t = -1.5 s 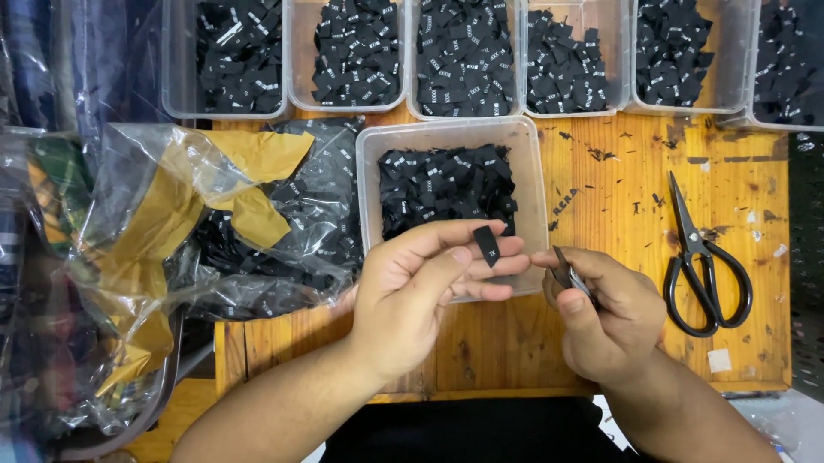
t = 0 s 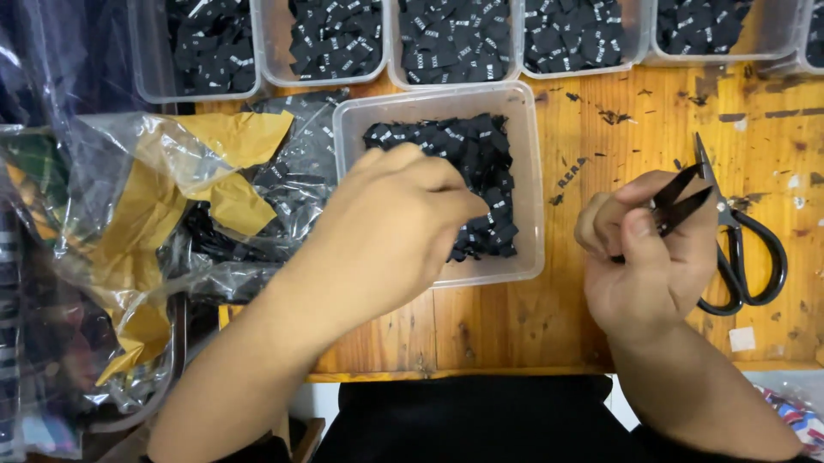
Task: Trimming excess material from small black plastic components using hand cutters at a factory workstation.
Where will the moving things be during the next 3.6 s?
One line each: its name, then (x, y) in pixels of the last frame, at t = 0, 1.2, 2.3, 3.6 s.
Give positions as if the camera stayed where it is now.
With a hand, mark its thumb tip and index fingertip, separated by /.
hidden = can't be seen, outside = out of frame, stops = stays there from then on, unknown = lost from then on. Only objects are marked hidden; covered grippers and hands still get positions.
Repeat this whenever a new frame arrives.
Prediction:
small black thread snips: (669, 210) (588, 267) (544, 279) (530, 285)
left hand: (455, 215)/(486, 212) (489, 271)/(495, 265) (476, 269)/(487, 247) (489, 281)/(496, 268)
right hand: (635, 211)/(628, 202) (542, 270)/(529, 241) (541, 303)/(520, 275) (517, 307)/(502, 283)

